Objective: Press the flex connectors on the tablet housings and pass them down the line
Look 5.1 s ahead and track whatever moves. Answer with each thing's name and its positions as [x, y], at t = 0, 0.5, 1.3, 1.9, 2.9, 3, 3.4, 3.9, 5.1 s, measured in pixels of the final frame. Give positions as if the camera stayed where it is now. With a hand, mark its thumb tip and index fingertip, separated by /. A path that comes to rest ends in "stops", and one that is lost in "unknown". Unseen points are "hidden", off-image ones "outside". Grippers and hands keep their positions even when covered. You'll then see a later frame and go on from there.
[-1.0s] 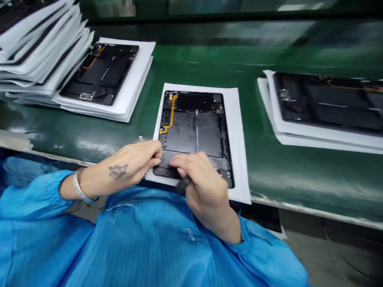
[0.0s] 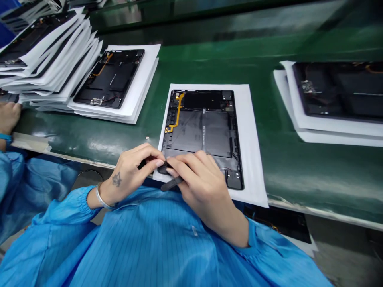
black plastic spudger: [174, 183] [172, 190] [172, 187] [191, 177] hidden hidden hidden [262, 188] [208, 175]
left hand: [162, 160]/[162, 163] [155, 166]/[160, 165] [147, 170]/[162, 161] [146, 164]/[159, 156] [161, 171]/[168, 149] [161, 171]/[168, 150] [161, 171]/[169, 149] [145, 161]/[154, 149] [164, 172]/[177, 165]
right hand: [173, 168]/[168, 165] [173, 174]/[165, 166] [171, 174]/[163, 164] [198, 177]/[174, 160] [171, 170]/[167, 168] [168, 172]/[168, 171] [166, 171]/[170, 174] [227, 172]/[208, 144] [183, 169]/[173, 169]

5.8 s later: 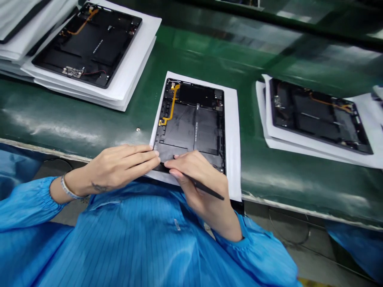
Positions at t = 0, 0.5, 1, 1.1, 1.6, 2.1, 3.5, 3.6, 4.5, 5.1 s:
black tablet housing on white foam sheet: [191, 127] [191, 127] [191, 127] [191, 127] [191, 127] [191, 127] [73, 16] [89, 38] stops
black tablet housing on white foam sheet: [318, 114] [318, 114] [318, 114] [318, 114] [318, 114] [318, 114] [318, 114] [318, 114] [318, 114] [329, 108]
black plastic spudger: [196, 183] [215, 192] [219, 187] [221, 195] [213, 208] [214, 209] [231, 191] [239, 200] [291, 140] [284, 139]
left hand: [140, 166]/[157, 163] [156, 164]/[163, 162] [158, 164]/[166, 163] [162, 165]/[171, 163] [164, 167]/[172, 164] [161, 165]/[173, 164] outside outside [276, 77]/[272, 66] [285, 71]/[273, 69]
right hand: [175, 173]/[167, 171] [188, 178]/[180, 175] [194, 176]/[185, 177] [194, 178]/[185, 177] [189, 185]/[181, 179] [189, 187]/[181, 181] [214, 179]/[207, 177] [217, 182]/[211, 180] [308, 142]/[292, 132] [300, 141]/[282, 138]

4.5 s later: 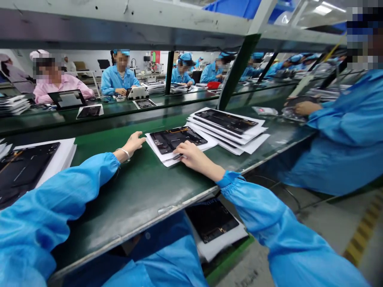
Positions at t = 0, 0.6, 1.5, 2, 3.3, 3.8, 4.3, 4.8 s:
black tablet housing on white foam sheet: [177, 140] [178, 138] [133, 151] [120, 181] [126, 183] stops
black plastic spudger: [177, 158] [174, 159] [193, 161] [126, 220] [106, 245] [111, 237] [108, 248] [106, 250]
left hand: [149, 138]/[146, 134] [155, 132]/[152, 132] [114, 154]/[112, 158] [95, 216]/[86, 218] [91, 224]/[94, 222] [91, 223]/[93, 223] [88, 228]/[91, 229] [77, 237]/[88, 224]
right hand: [182, 155]/[174, 154] [180, 157]/[173, 160] [180, 158]/[174, 155] [124, 219]/[98, 219] [106, 219]/[97, 229] [106, 220]/[99, 231] [108, 224]/[96, 229] [102, 225]/[96, 225]

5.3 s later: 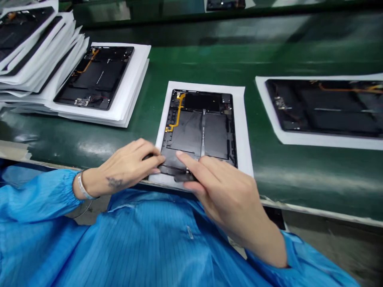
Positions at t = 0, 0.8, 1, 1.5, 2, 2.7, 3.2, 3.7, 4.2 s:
black plastic spudger: [189, 177] hidden hidden hidden [217, 207] [216, 228] [188, 208] [222, 217] [197, 176]
left hand: [157, 168]/[164, 160] [164, 172]/[172, 152] [163, 173]/[172, 152] [162, 172]/[173, 150] [144, 163]/[158, 157] [147, 166]/[163, 162] [146, 166]/[162, 163] [155, 169]/[170, 165] [158, 172]/[171, 163]
right hand: [184, 185]/[180, 153] [176, 172]/[165, 165] [168, 172]/[168, 172] [169, 173]/[168, 169] [207, 206]/[184, 174] [196, 203]/[179, 176] [178, 191]/[170, 180] [192, 187]/[180, 175] [176, 170]/[166, 170]

